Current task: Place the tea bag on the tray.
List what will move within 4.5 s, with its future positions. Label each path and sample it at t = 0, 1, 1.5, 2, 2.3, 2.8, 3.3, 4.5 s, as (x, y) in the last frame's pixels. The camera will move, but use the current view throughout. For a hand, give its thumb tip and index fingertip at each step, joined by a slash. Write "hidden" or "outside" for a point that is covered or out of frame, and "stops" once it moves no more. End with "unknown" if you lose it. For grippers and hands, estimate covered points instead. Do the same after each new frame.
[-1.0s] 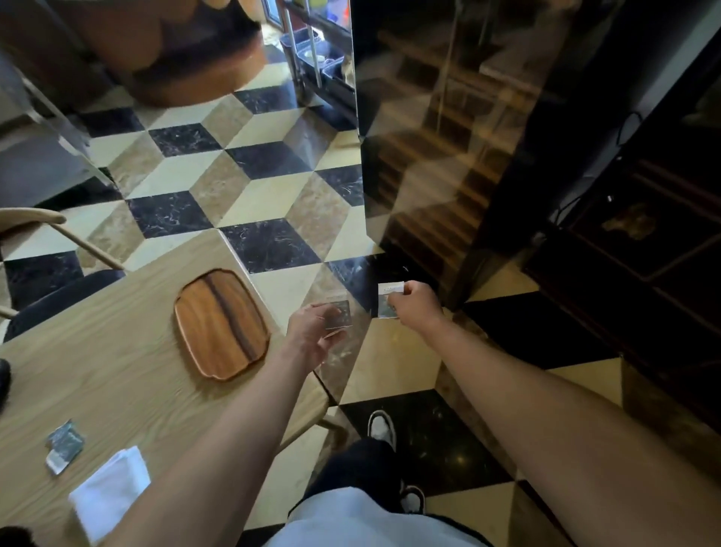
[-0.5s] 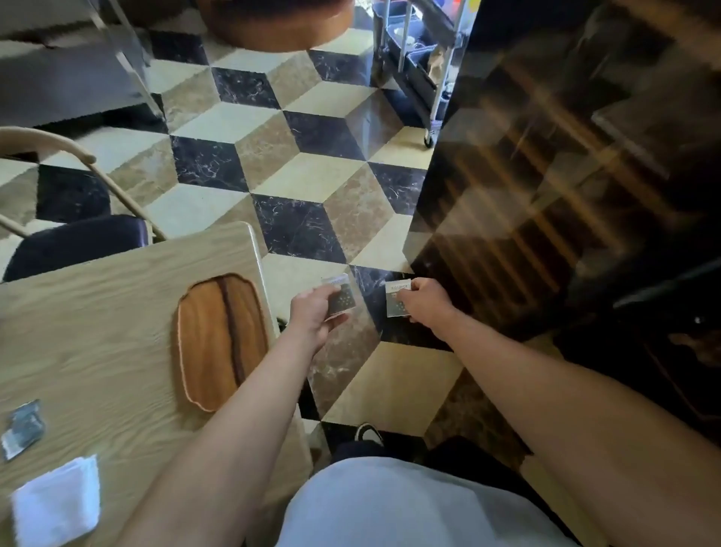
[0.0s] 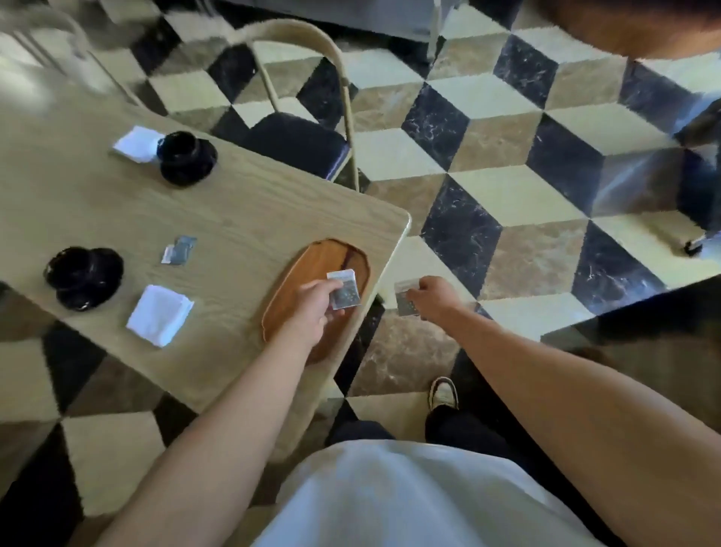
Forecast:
tea bag sachet: (344, 289) (303, 323) stops
tea bag sachet: (408, 298) (331, 282) (333, 282) (329, 282) (335, 280) stops
tea bag sachet: (173, 255) (173, 255) (173, 255) (173, 255) (173, 255) (173, 255) (177, 252) (268, 301)
tea bag sachet: (184, 247) (184, 247) (184, 247) (184, 247) (184, 247) (184, 247) (187, 246) (295, 269)
left hand: (339, 287)/(333, 285) (292, 329)/(288, 327) (288, 328)/(284, 329) (309, 319)/(297, 310) (283, 307)/(277, 304) (179, 259)/(172, 258) (182, 257)/(165, 261) (263, 306)/(262, 306)
right hand: (413, 293)/(413, 300) (329, 276)/(330, 273) (329, 272)/(330, 257) (329, 284)/(324, 275) (314, 270)/(310, 263) (199, 230)/(188, 234) (186, 240)/(182, 240) (296, 268)/(296, 262)

